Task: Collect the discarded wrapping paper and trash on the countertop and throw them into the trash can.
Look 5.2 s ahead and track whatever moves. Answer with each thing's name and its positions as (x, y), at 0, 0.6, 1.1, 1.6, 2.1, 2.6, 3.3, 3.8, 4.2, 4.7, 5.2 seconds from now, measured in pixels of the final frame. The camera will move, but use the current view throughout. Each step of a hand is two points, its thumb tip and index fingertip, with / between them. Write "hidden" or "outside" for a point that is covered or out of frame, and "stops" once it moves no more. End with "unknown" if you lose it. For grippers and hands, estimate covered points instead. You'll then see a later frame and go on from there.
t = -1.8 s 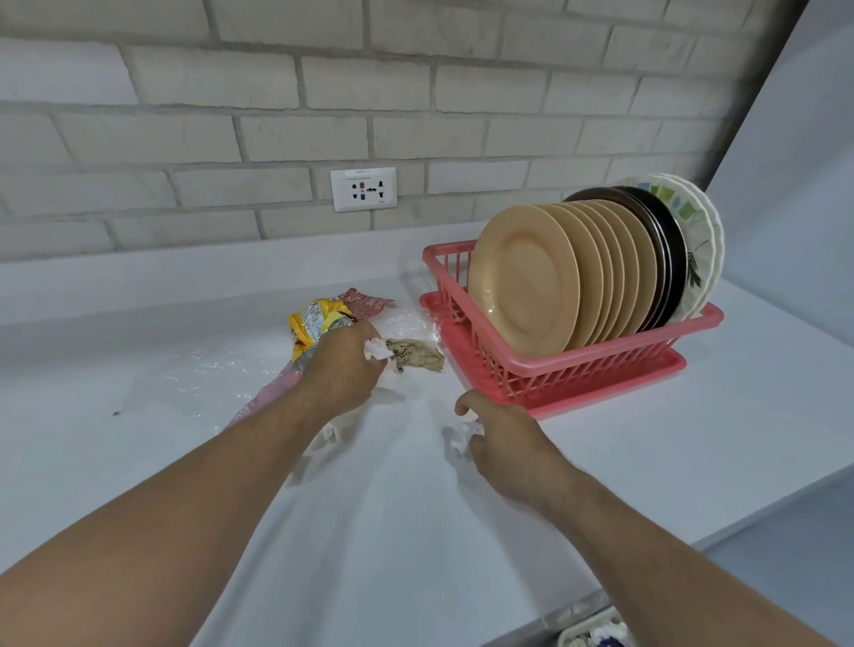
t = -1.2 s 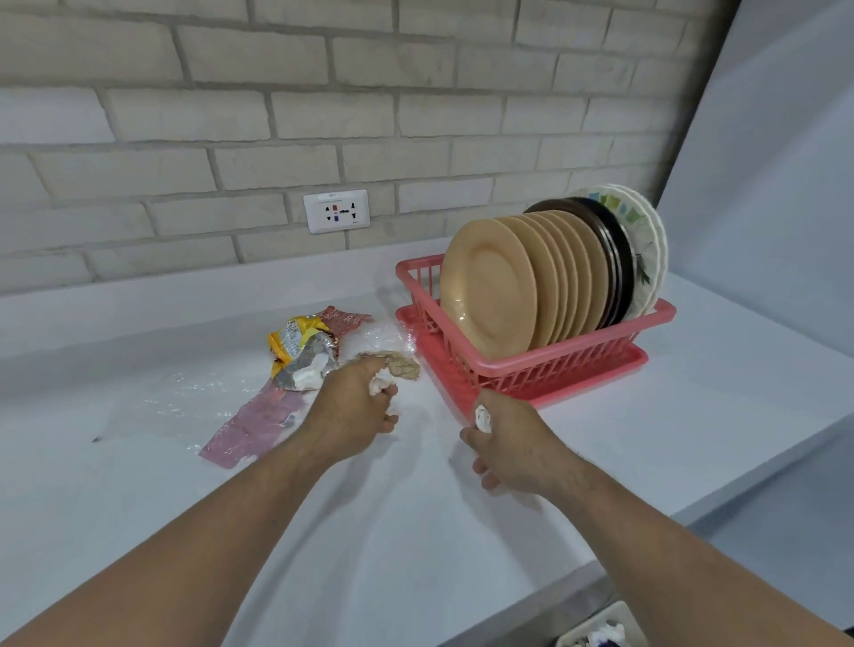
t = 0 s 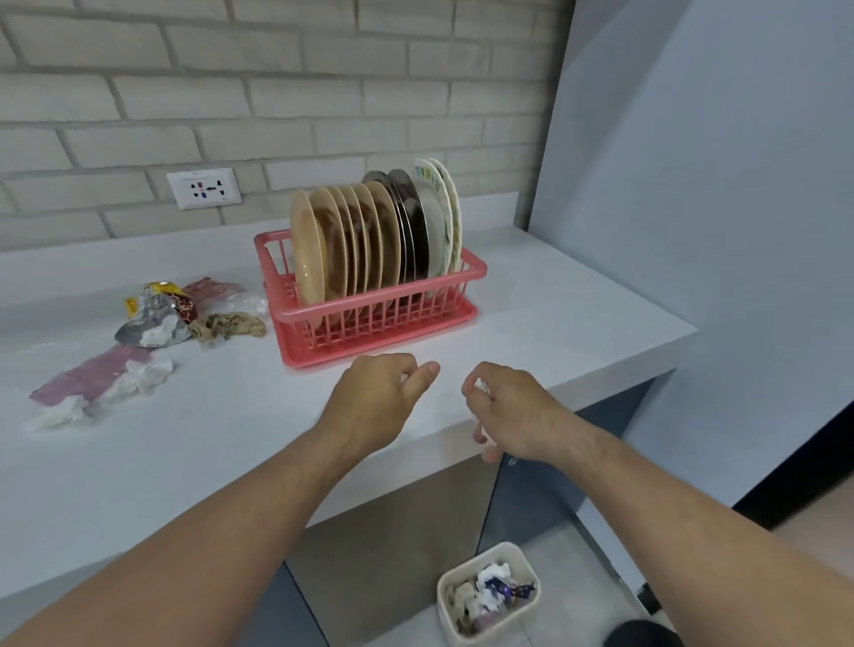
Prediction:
crumpled white tissue: (415, 424) (492, 535) (489, 590) (479, 585) hidden hidden hidden hidden hidden hidden hidden
crumpled white tissue: (482, 388) (540, 537) (528, 592) (488, 595) hidden hidden hidden hidden hidden hidden hidden
crumpled brown paper: (229, 326) (229, 326) (229, 326) (229, 326) (229, 326) (229, 326) (229, 326) (229, 326) (229, 326) (205, 323) (228, 350)
left hand: (436, 357)/(406, 397) (490, 537)/(492, 530) (490, 593)/(487, 579) (481, 587)/(475, 584) (494, 565)/(488, 558) (530, 461)/(518, 446) (405, 340)/(406, 315) (337, 327)/(342, 306) (195, 288)/(213, 277) (156, 305)/(168, 299) (164, 323)/(175, 323)
right hand: (473, 388)/(463, 392) (542, 535)/(532, 538) (524, 595)/(521, 585) (488, 589)/(482, 572) (505, 577)/(501, 561) (540, 467)/(530, 441) (443, 341)/(438, 317) (371, 323)/(369, 303) (225, 290)/(233, 274) (178, 322)/(197, 318) (229, 344)/(220, 342)

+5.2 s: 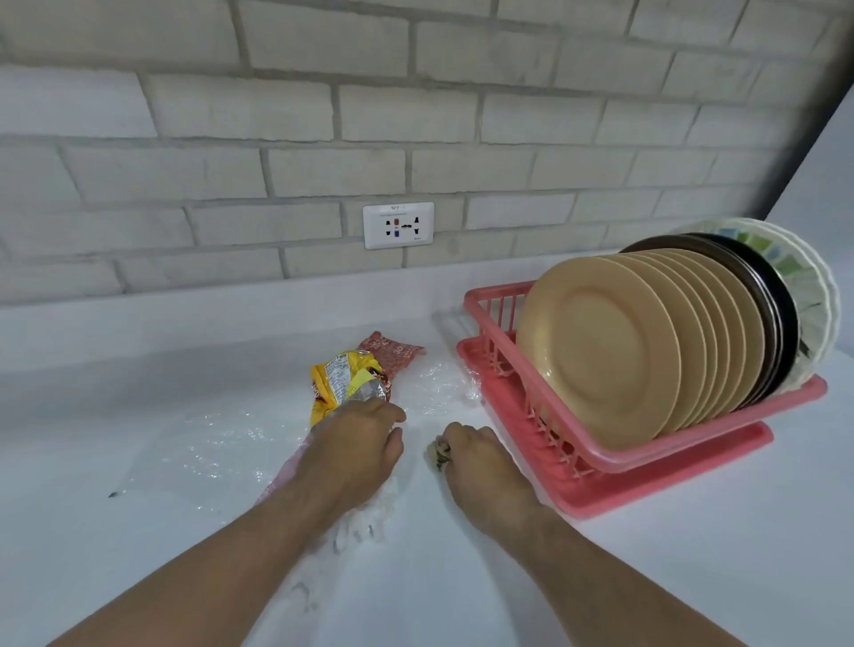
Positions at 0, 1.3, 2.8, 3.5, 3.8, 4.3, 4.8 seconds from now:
crumpled brown paper: (439, 452) hidden hidden hidden hidden outside outside
crumpled white tissue: (372, 435) (372, 435) (449, 464) (723, 563) outside outside outside
crumpled white tissue: (362, 523) (343, 481) (357, 492) (581, 560) (692, 586) (800, 626) hidden
crumpled white tissue: (304, 587) (304, 587) (356, 553) (596, 643) hidden hidden hidden
left hand: (395, 429)/(399, 423) (360, 425)/(337, 473) (397, 512)/(360, 508) (603, 563)/(617, 569) outside/(727, 628) (839, 634)/(835, 645) outside
right hand: (464, 459)/(446, 451) (429, 468)/(444, 499) (443, 474)/(440, 458) (709, 562)/(705, 588) outside/(835, 593) outside outside

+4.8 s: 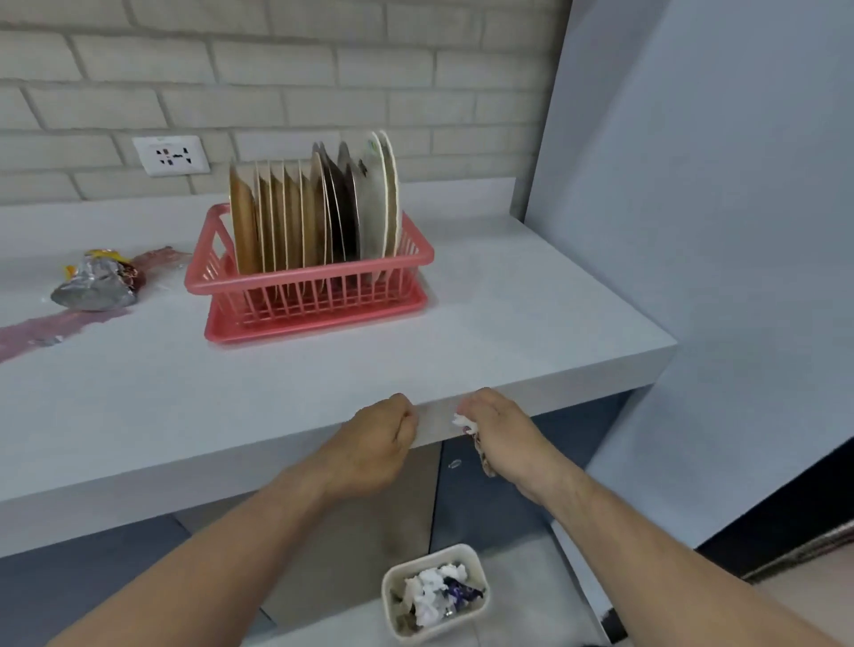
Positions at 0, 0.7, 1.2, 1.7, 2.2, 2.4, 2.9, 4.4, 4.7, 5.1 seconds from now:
crumpled brown paper: (483, 458) hidden hidden hidden (435, 600) (435, 600) (435, 600) hidden hidden hidden
crumpled white tissue: (464, 423) (487, 583) (461, 599) (433, 584) hidden hidden hidden hidden hidden hidden
left hand: (409, 411)/(411, 429) (431, 583)/(434, 582) (436, 590)/(433, 571) (420, 578)/(417, 571) (416, 536)/(413, 514) (394, 502)/(398, 473) (298, 395)/(318, 371) (39, 242)/(61, 248) (34, 245)/(60, 253) outside/(22, 252)
right hand: (473, 406)/(459, 424) (481, 594)/(474, 580) (456, 611)/(454, 601) (439, 591)/(441, 563) (434, 544)/(435, 509) (412, 495)/(418, 451) (351, 397)/(364, 359) (146, 274)/(166, 250) (165, 280)/(177, 277) (146, 268)/(145, 269)

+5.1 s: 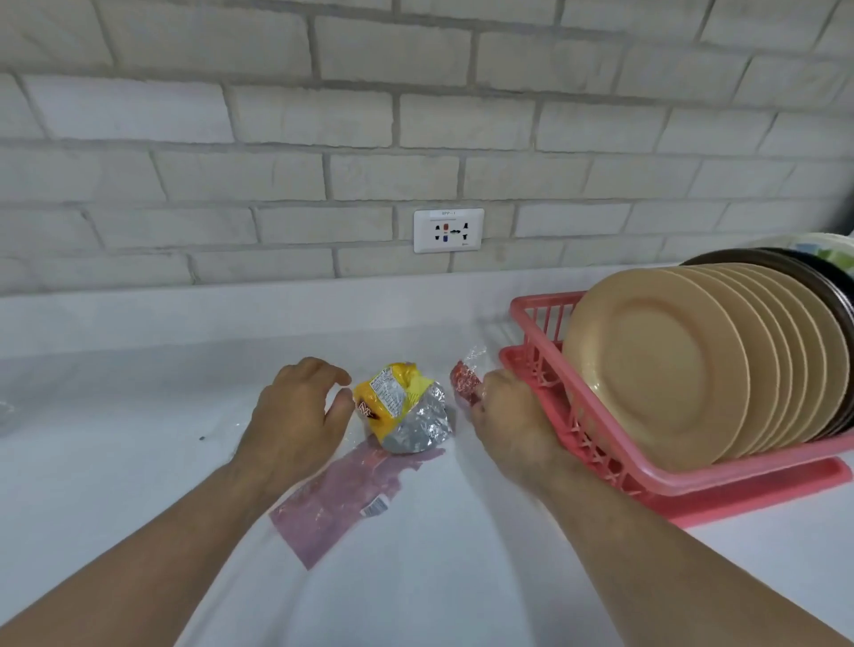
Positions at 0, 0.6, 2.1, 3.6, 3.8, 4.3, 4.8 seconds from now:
yellow and silver foil snack wrapper: (403, 407) (403, 407) (403, 407) (424, 439) (448, 472) (647, 637) outside
flat pink-red plastic wrapper: (344, 496) (344, 496) (366, 478) (365, 485) (370, 514) outside outside
red and clear plastic wrapper: (470, 378) (491, 423) (542, 474) (512, 449) (549, 471) (792, 581) outside
clear plastic film: (237, 435) (316, 439) (381, 410) hidden hidden hidden hidden
left hand: (345, 385)/(348, 378) (301, 426)/(296, 419) (367, 397)/(398, 406) (395, 439)/(411, 425) (464, 415)/(437, 465) (616, 579)/(643, 575) outside
right hand: (482, 401)/(475, 399) (463, 436)/(490, 446) (573, 503)/(540, 504) (487, 452)/(501, 436) (521, 465)/(546, 491) outside outside

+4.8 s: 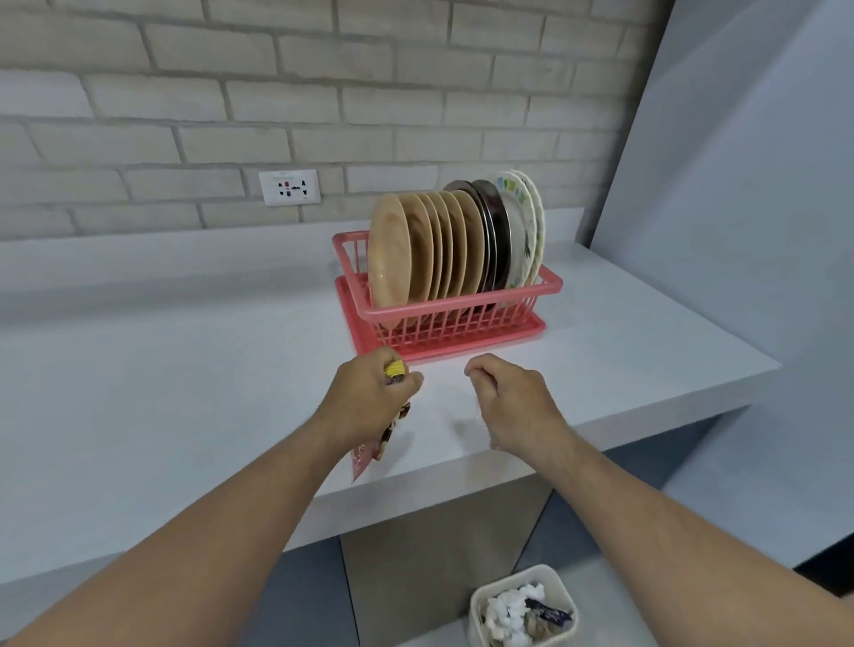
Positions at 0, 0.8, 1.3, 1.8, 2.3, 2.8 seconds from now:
yellow and silver foil snack wrapper: (394, 400) (607, 508) (564, 589) (533, 611) (510, 607) (518, 620)
flat pink-red plastic wrapper: (363, 458) (595, 554) (557, 612) (525, 631) outside (512, 640)
red and clear plastic wrapper: (503, 405) (655, 506) (621, 583) (566, 605) (540, 597) (527, 624)
clear plastic film: hidden (605, 533) (558, 599) hidden hidden hidden
left hand: (420, 373)/(407, 379) (588, 514)/(603, 467) (554, 598)/(556, 577) (519, 631)/(525, 601) (521, 631)/(517, 628) (512, 602)/(514, 610)
right hand: (479, 366)/(461, 375) (654, 504)/(644, 463) (618, 590)/(614, 570) (563, 610)/(564, 596) (538, 596)/(544, 589) (536, 626)/(533, 619)

